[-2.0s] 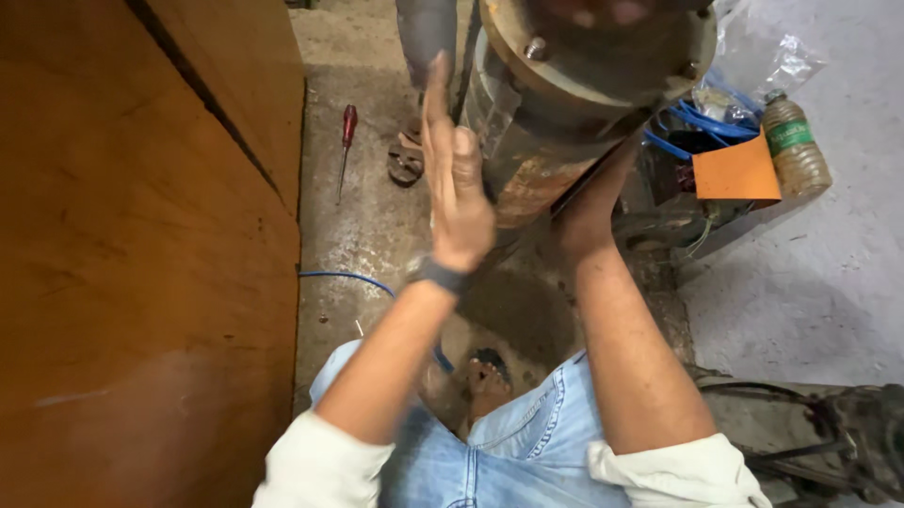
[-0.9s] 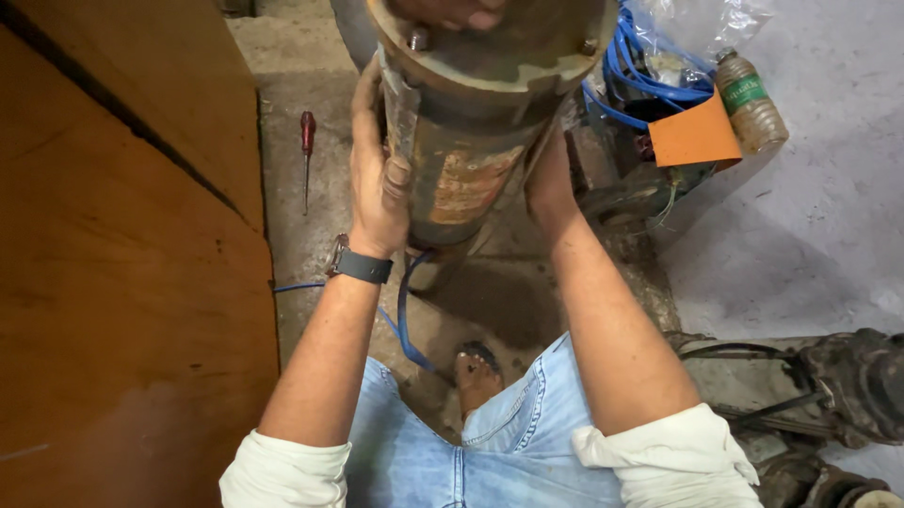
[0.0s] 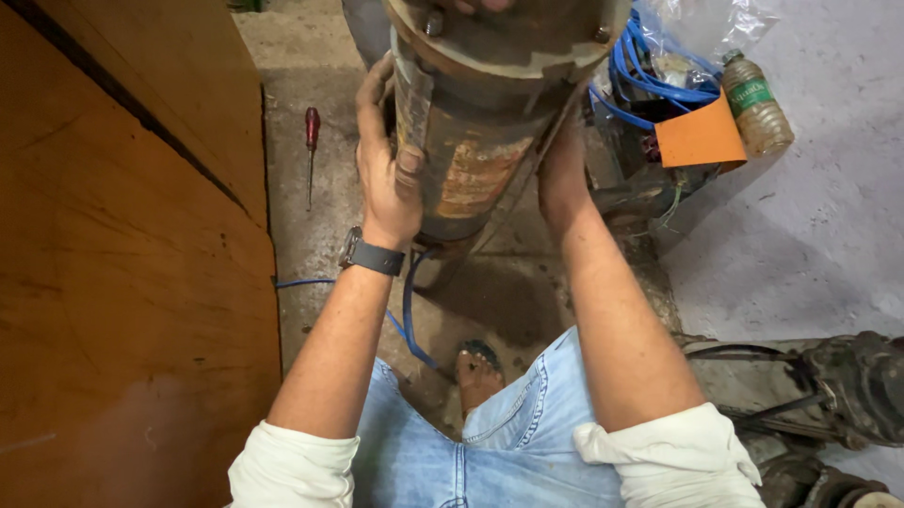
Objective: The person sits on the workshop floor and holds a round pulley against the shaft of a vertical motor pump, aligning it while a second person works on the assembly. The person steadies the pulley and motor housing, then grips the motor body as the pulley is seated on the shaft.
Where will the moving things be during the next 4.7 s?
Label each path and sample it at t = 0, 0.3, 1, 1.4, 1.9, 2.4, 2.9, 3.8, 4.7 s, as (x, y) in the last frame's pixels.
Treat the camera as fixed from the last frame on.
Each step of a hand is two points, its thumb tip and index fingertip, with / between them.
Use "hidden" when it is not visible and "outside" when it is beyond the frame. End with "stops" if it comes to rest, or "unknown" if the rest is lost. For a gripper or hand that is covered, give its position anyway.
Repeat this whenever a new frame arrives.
cylindrical metal motor pump: (483, 120) (483, 120) (479, 119) (482, 121) (489, 121) (493, 121) (504, 105) (507, 79) (496, 86)
left hand: (411, 158)/(382, 66) (412, 158)/(385, 68) (409, 159)/(382, 67) (412, 154)/(389, 65) (409, 155)/(388, 71) (386, 145)/(404, 118) (397, 143)/(399, 113) (402, 138)/(407, 115) (394, 141)/(406, 115)
right hand: (576, 93)/(556, 66) (566, 92)/(545, 67) (549, 105)/(529, 81) (593, 100)/(554, 58) (587, 97)/(543, 66) (568, 116)/(529, 79) (571, 120)/(531, 86) (565, 112)/(531, 82) (560, 118)/(528, 94)

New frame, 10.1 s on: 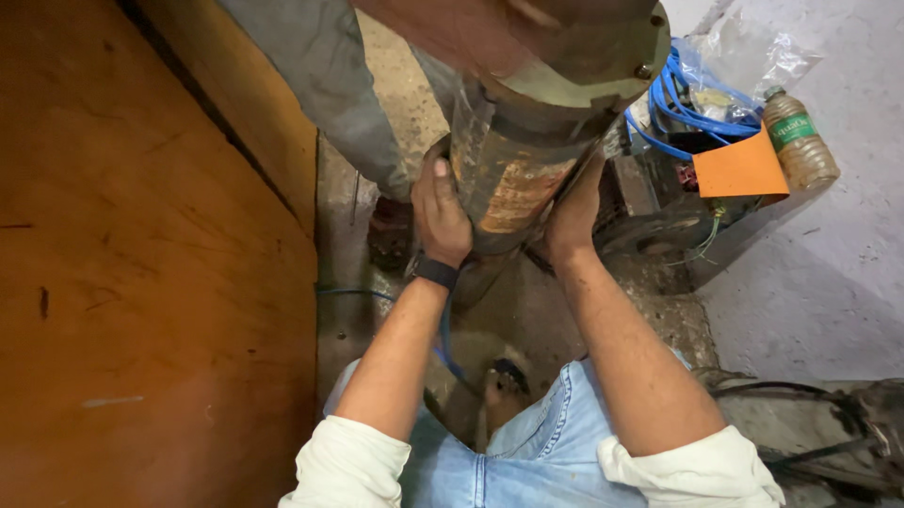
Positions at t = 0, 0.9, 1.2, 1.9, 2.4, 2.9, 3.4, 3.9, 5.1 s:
cylindrical metal motor pump: (534, 124) (532, 129) (535, 124) (539, 123) (539, 122) (538, 124) (536, 123) (558, 119) (537, 122)
left hand: (437, 161)/(449, 140) (437, 161)/(450, 136) (437, 160)/(454, 140) (438, 162)/(451, 137) (440, 161)/(454, 141) (438, 161)/(454, 137) (436, 161)/(454, 134) (457, 171)/(449, 144) (439, 161)/(454, 142)

